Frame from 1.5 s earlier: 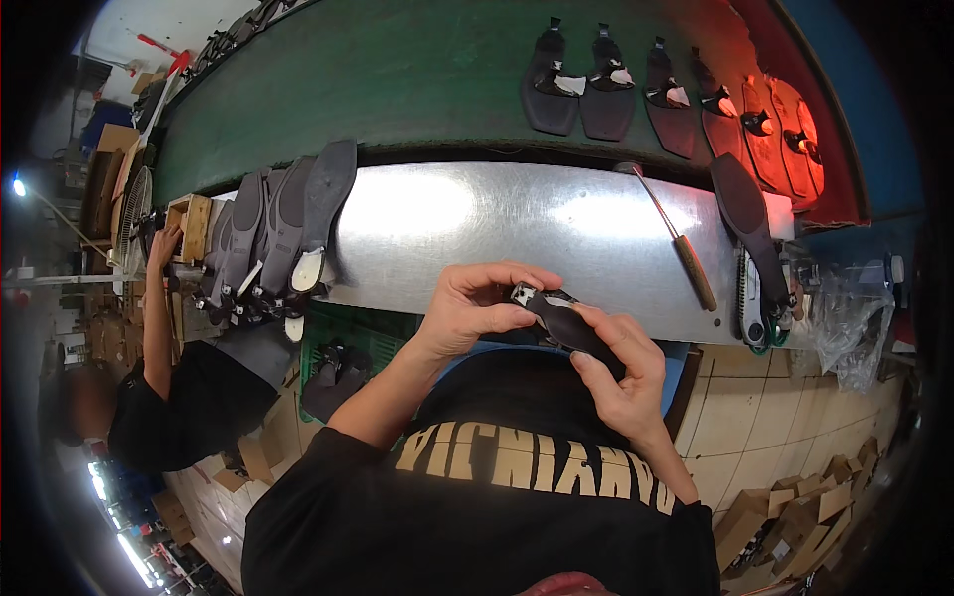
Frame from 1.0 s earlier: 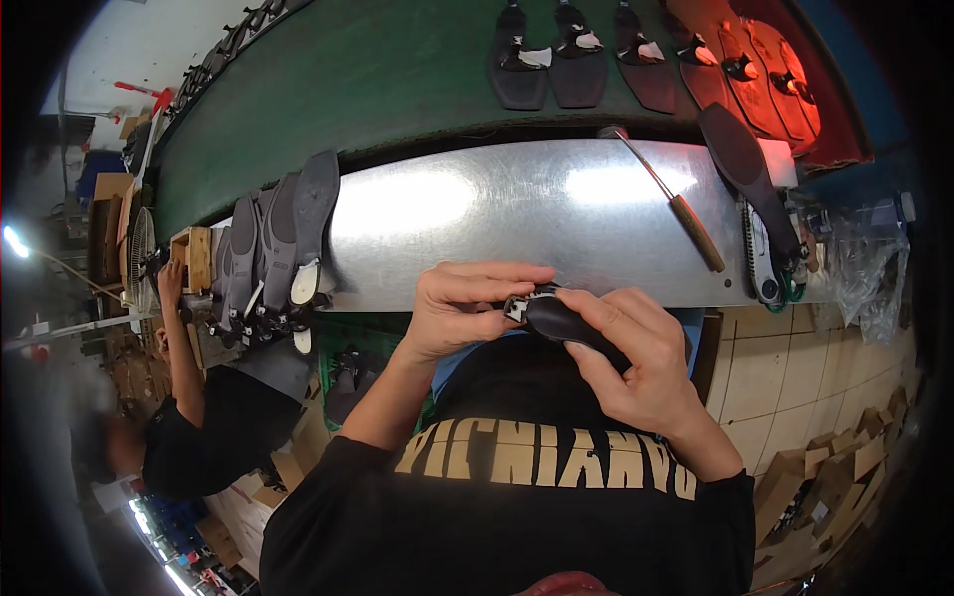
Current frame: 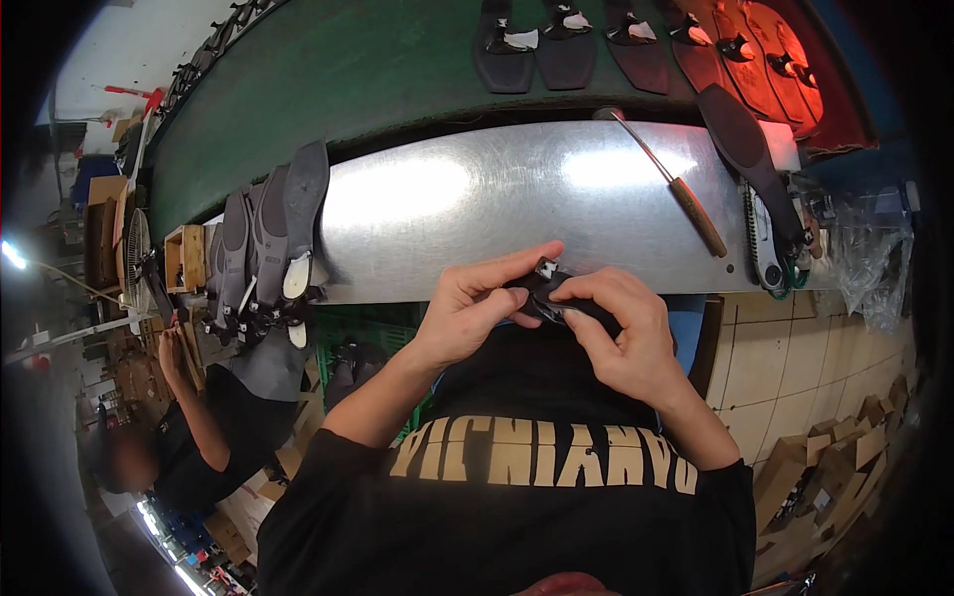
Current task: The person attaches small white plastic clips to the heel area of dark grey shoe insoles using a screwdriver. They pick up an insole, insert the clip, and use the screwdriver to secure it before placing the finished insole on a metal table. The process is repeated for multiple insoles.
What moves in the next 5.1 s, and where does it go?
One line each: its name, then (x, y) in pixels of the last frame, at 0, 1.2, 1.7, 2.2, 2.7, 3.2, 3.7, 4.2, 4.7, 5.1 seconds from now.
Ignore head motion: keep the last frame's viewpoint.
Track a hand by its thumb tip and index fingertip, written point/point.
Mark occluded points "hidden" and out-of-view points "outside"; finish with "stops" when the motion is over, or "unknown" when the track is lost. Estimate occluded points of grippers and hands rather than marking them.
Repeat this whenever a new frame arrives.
dark grey shoe sole: (593, 310) (595, 316) (591, 315) (610, 320) (605, 329) (576, 288) (508, 176) (563, 182) (584, 193) (601, 206)
black shoe heel: (543, 285) (548, 280) (534, 294) (533, 312) (528, 316) (468, 282) (474, 257) (509, 262) (516, 270) (499, 255)
wooden-handled screwdriver: (675, 185) (675, 185) (675, 185) (675, 185) (675, 185) (675, 185) (656, 240) (555, 292) (582, 269) (549, 298)
left hand: (519, 292)/(546, 251) (530, 296)/(560, 257) (522, 278)/(555, 252) (529, 288)/(555, 286) (537, 301)/(550, 301) (468, 272)/(487, 250) (457, 223)/(488, 221) (500, 225)/(533, 228) (522, 225)/(540, 237) (441, 192)/(513, 226)
right hand: (577, 313)/(571, 293) (561, 329)/(567, 308) (560, 341)/(560, 317) (568, 317)/(585, 311) (565, 318)/(574, 307) (634, 228)/(628, 209) (652, 236)/(644, 198) (556, 298)/(559, 234) (577, 281)/(563, 255) (550, 301)/(540, 257)

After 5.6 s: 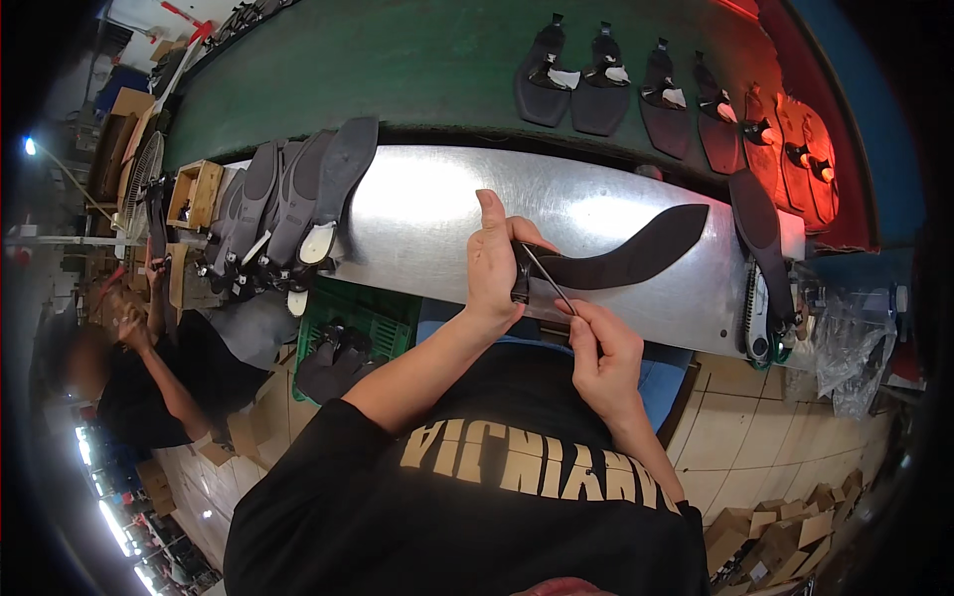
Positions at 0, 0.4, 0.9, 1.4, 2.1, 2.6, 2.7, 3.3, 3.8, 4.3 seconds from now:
dark grey shoe sole: (629, 259) (630, 235) (541, 215) (535, 205) (682, 156) (765, 234) stops
black shoe heel: (522, 276) (523, 265) (543, 301) (537, 308) (740, 287) (785, 307) stops
dark grey shoe sole: (544, 82) (544, 82) (544, 82) (544, 82) (544, 82) (544, 82) (541, 74) (588, 220) (687, 292) (625, 318)
black shoe heel with white patch: (553, 76) (553, 76) (553, 76) (553, 76) (553, 76) (536, 79) (534, 78) (554, 187) (588, 272) (573, 296)
wooden-handled screwdriver: (575, 313) (548, 341) (575, 318) (562, 332) (743, 307) (729, 283) (727, 278) (713, 256) (733, 265) (733, 265)
left hand: (476, 191)/(539, 257) (476, 188)/(531, 242) (493, 208)/(542, 246) (486, 195)/(542, 254) (642, 181)/(665, 181) (531, 81)/(523, 60) (532, 78)/(524, 60) (542, 188)/(548, 176) (577, 273)/(583, 254) (552, 295)/(562, 263)
right hand: (576, 320)/(568, 304) (564, 344)/(555, 320) (572, 319)/(574, 286) (560, 341)/(561, 340) (712, 281)/(723, 272) (770, 304)/(782, 294) (782, 311)/(795, 296) (697, 263)/(717, 239) (734, 277)/(712, 265) (608, 343)/(633, 290)

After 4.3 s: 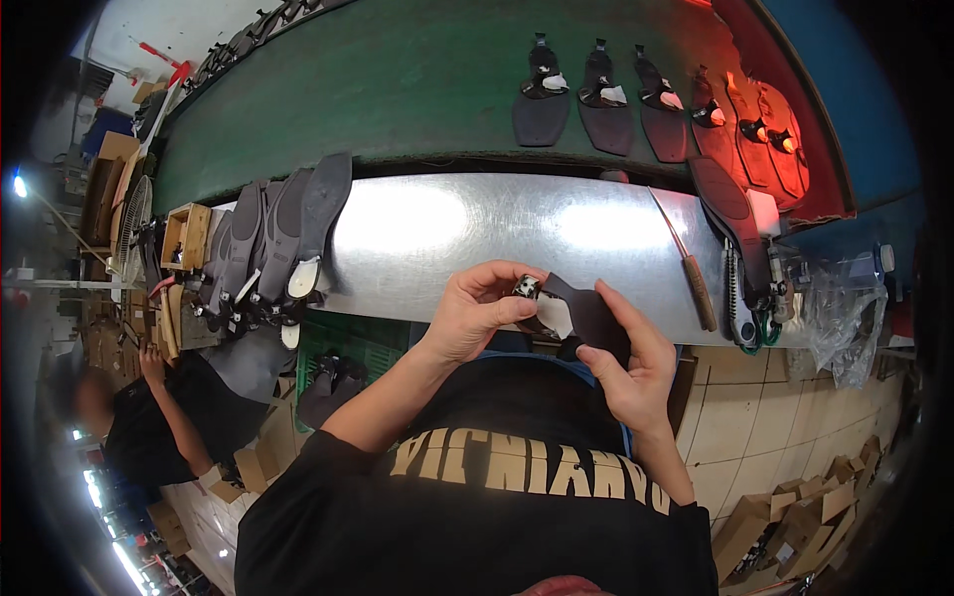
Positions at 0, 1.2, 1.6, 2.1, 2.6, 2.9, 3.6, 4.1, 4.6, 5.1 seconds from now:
dark grey shoe sole: (593, 320) (583, 327) (583, 336) (593, 348) (591, 339) (592, 341) (582, 346) (578, 348) (582, 353) (585, 358)
black shoe heel with white patch: (546, 305) (536, 307) (542, 321) (546, 327) (546, 319) (546, 318) (537, 318) (537, 315) (524, 333) (528, 341)
left hand: (525, 306)/(533, 275) (528, 323)/(538, 289) (526, 335)/(547, 300) (508, 339)/(547, 318) (517, 325)/(552, 296) (515, 322)/(551, 291) (516, 326)/(547, 302) (516, 321)/(546, 296) (513, 308)/(543, 290) (530, 302)/(546, 322)
right hand: (584, 346)/(602, 293) (584, 352)/(585, 309) (582, 356)/(582, 313) (572, 362)/(575, 321) (571, 346)/(572, 313) (568, 345)/(566, 330) (549, 364)/(549, 343) (544, 357)/(552, 341) (548, 358)/(562, 335) (554, 344)/(567, 342)

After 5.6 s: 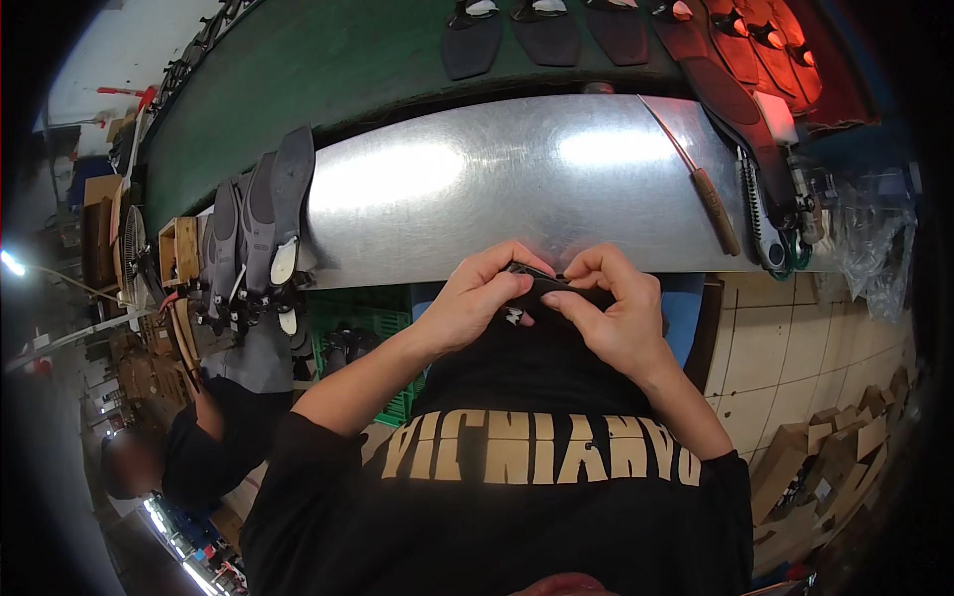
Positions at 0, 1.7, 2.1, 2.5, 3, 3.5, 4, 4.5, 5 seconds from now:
dark grey shoe sole: (593, 301) (582, 164) (584, 191) (583, 195) (598, 206) (490, 129) (515, 128) (540, 151) (786, 144)
black shoe heel with white patch: (522, 298) (498, 263) (484, 241) (478, 248) (469, 243) (495, 251) (503, 233) (533, 240) (819, 221)
wooden-handled screwdriver: (696, 173) (557, 262) (541, 286) (563, 262) (521, 314) (545, 266) (564, 261) (551, 255) (830, 205)
left hand: (525, 278)/(546, 274) (495, 211)/(517, 222) (439, 176)/(497, 205) (414, 182)/(486, 222) (407, 177)/(469, 222) (425, 174)/(495, 197) (447, 154)/(532, 171) (502, 170)/(560, 172) (442, 104)/(463, 100)
right hand: (557, 292)/(572, 284) (552, 269)/(540, 231) (540, 283)/(531, 238) (561, 270)/(537, 249) (531, 313)/(518, 304) (546, 273)/(543, 268) (546, 286)/(541, 260) (541, 252)/(538, 225) (828, 222)/(830, 194)

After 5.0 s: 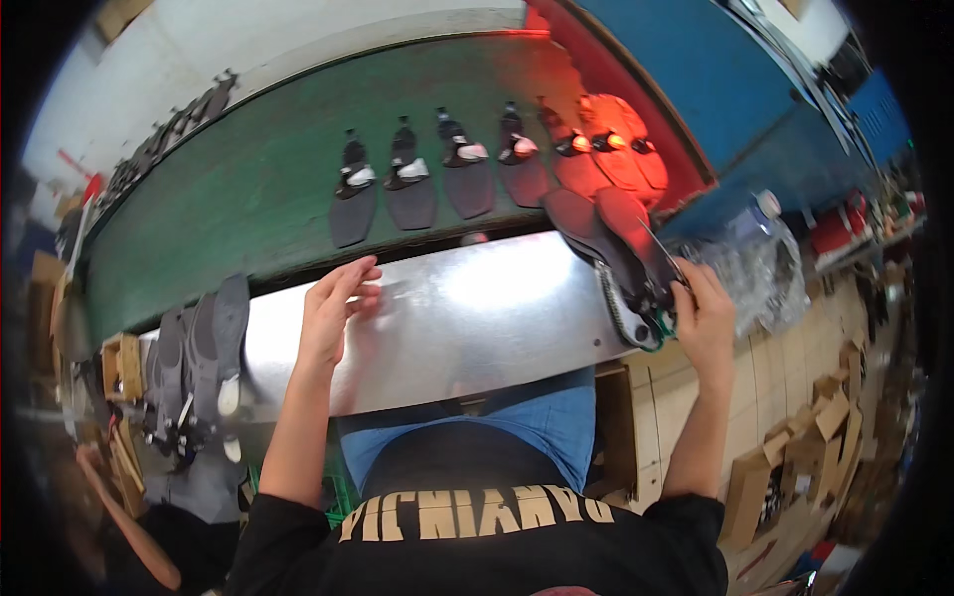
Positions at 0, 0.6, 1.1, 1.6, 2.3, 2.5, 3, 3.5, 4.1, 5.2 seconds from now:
dark grey shoe sole: (353, 200) (358, 196) (326, 197) (511, 325) (462, 364) (461, 375) (451, 389) (443, 394) (443, 395) (449, 402)
black shoe heel with white patch: (355, 179) (358, 191) (315, 195) (409, 365) (399, 394) (414, 396) (411, 383) (402, 387) stops
wooden-handled screwdriver: (680, 274) (553, 282) (547, 302) (551, 301) stops
left hand: (353, 266)/(368, 259) (358, 195)/(345, 188) (327, 193)/(320, 189) (408, 373)/(416, 352) (390, 372)/(419, 364) (393, 372)/(424, 366) (405, 386)/(410, 357) (406, 395)/(406, 366) (407, 398)/(408, 364) (409, 407)/(412, 370)
right hand: (682, 287)/(679, 265) (556, 291)/(550, 269) (545, 311)/(543, 276) (506, 355)/(511, 309) (464, 399)/(475, 359) (466, 402)/(466, 346) (472, 407)/(461, 368) (469, 413)/(453, 375) (465, 414)/(450, 376) (460, 414)/(442, 379)

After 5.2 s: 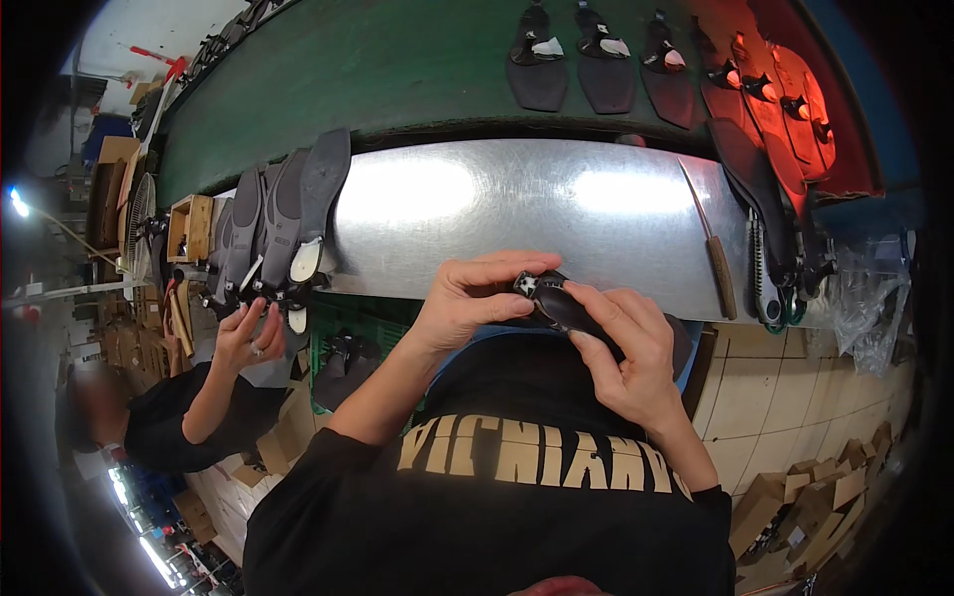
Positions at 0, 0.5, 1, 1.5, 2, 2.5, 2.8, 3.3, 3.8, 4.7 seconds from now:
dark grey shoe sole: (584, 319) (597, 333) (605, 340) (594, 322) (604, 322) (598, 332) (596, 332) (599, 326) (604, 331) (596, 343)
black shoe heel with white patch: (535, 291) (537, 308) (539, 316) (544, 305) (542, 299) (539, 308) (540, 302) (533, 308) (534, 322) (522, 336)
left hand: (523, 310)/(539, 268) (512, 319)/(541, 288) (502, 327)/(541, 307) (519, 308)/(552, 276) (521, 315)/(550, 274) (525, 318)/(554, 292) (525, 314)/(553, 287) (515, 285)/(546, 270) (521, 296)/(551, 295) (541, 322)/(544, 318)
right hand: (581, 334)/(576, 288) (574, 342)/(573, 294) (568, 347)/(570, 306) (570, 331)/(571, 294) (562, 330)/(557, 319) (551, 353)/(554, 332) (550, 345)/(557, 332) (563, 334)/(572, 317) (567, 326)/(578, 326) (558, 336)/(568, 326)

